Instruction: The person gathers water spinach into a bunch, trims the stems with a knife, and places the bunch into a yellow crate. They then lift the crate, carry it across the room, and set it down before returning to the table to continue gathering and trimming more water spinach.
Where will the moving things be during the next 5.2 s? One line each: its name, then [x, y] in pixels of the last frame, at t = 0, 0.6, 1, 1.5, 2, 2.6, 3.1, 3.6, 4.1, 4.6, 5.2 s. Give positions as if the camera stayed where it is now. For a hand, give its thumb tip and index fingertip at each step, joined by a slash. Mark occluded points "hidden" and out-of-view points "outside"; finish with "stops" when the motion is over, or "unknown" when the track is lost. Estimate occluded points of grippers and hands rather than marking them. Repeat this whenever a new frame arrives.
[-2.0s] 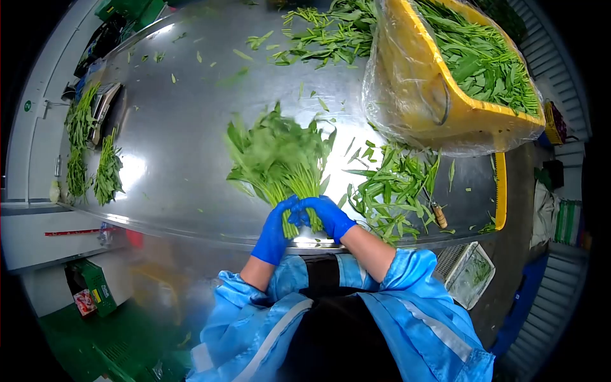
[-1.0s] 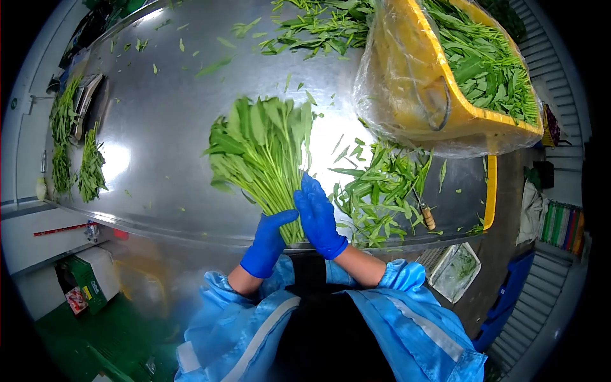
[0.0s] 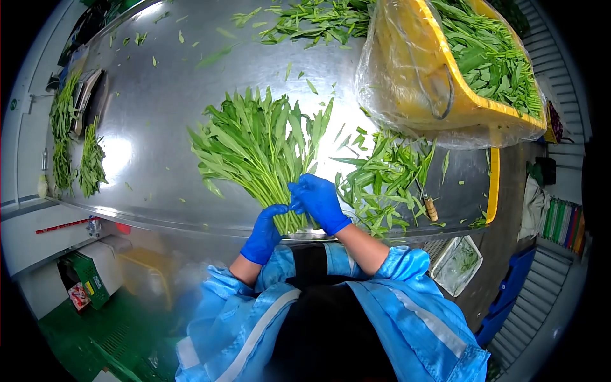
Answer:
right hand: [293, 184]/[295, 191] [285, 183]/[293, 177] [294, 203]/[285, 196] [286, 229]/[275, 227] [307, 194]/[311, 172] [304, 184]/[300, 177] [297, 186]/[296, 184] [296, 189]/[295, 185] [291, 189]/[297, 177] [297, 183]/[298, 187] [288, 191]/[298, 194]

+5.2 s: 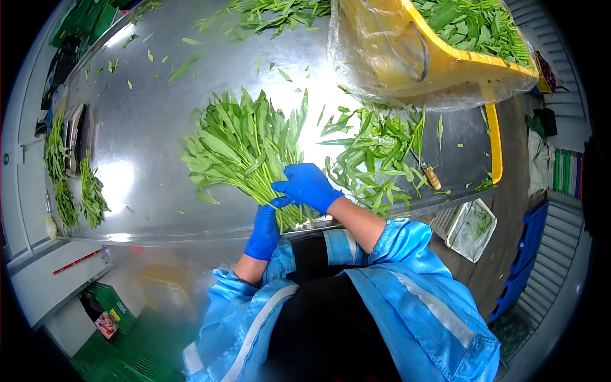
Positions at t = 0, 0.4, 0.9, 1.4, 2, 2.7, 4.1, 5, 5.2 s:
large water spinach bunch: [250, 158] [251, 159] [253, 160] [250, 153] [251, 158] [242, 158] [249, 154] [227, 167] [129, 156]
left hand: [284, 202]/[285, 188] [282, 202]/[287, 192] [273, 202]/[271, 189] [278, 190]/[285, 183] [287, 203]/[289, 187] [278, 199]/[284, 188] [279, 196]/[289, 188] [247, 200]/[249, 181] [179, 174]/[173, 165]
right hand: [276, 185]/[288, 186] [284, 181]/[296, 185] [283, 201]/[279, 191] [349, 152]/[335, 149] [282, 177]/[284, 175] [285, 203]/[282, 201] [268, 199]/[275, 194] [294, 183]/[284, 150] [298, 171]/[286, 157]

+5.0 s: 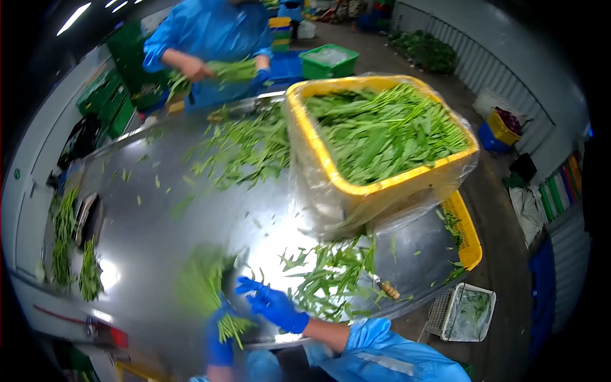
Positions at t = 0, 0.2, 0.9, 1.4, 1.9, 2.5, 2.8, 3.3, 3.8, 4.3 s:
large water spinach bunch: [207, 286] [145, 258] [206, 269] [204, 269] [206, 268] [210, 276] [212, 281] [213, 275] [221, 284] [223, 290]
left hand: [220, 311]/[223, 299] [173, 284]/[170, 277] [157, 292]/[155, 277] [149, 289]/[147, 271] [150, 290]/[150, 271] [151, 294]/[153, 277] [152, 295]/[154, 279] [152, 293]/[152, 278] [158, 290]/[160, 278] [158, 292]/[163, 280]
right hand: [249, 301]/[243, 279] [256, 294]/[249, 285] [183, 318]/[179, 313] [155, 290]/[149, 284] [156, 287]/[156, 287] [154, 305]/[159, 307] [173, 294]/[177, 288] [153, 287]/[154, 285] [168, 280]/[166, 282] [204, 250]/[203, 240]

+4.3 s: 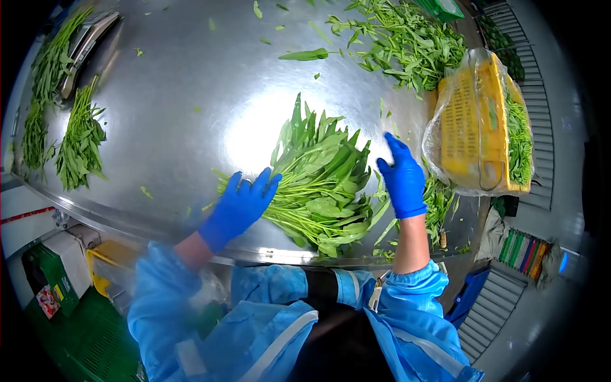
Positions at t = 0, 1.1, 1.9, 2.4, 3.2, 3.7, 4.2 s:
large water spinach bunch: [307, 186] [303, 191] [269, 178] [182, 122] [167, 133] stops
left hand: [250, 192]/[276, 176] [257, 190]/[278, 175] [206, 163]/[225, 149] [125, 87]/[139, 70] [94, 133]/[61, 132] [79, 146]/[70, 135] [133, 203]/[124, 196]
right hand: [382, 155]/[386, 142] [332, 154]/[326, 153] [372, 146]/[366, 142] [354, 159]/[349, 155] [353, 162]/[348, 157] [355, 162]/[350, 160] [353, 166]/[350, 159]

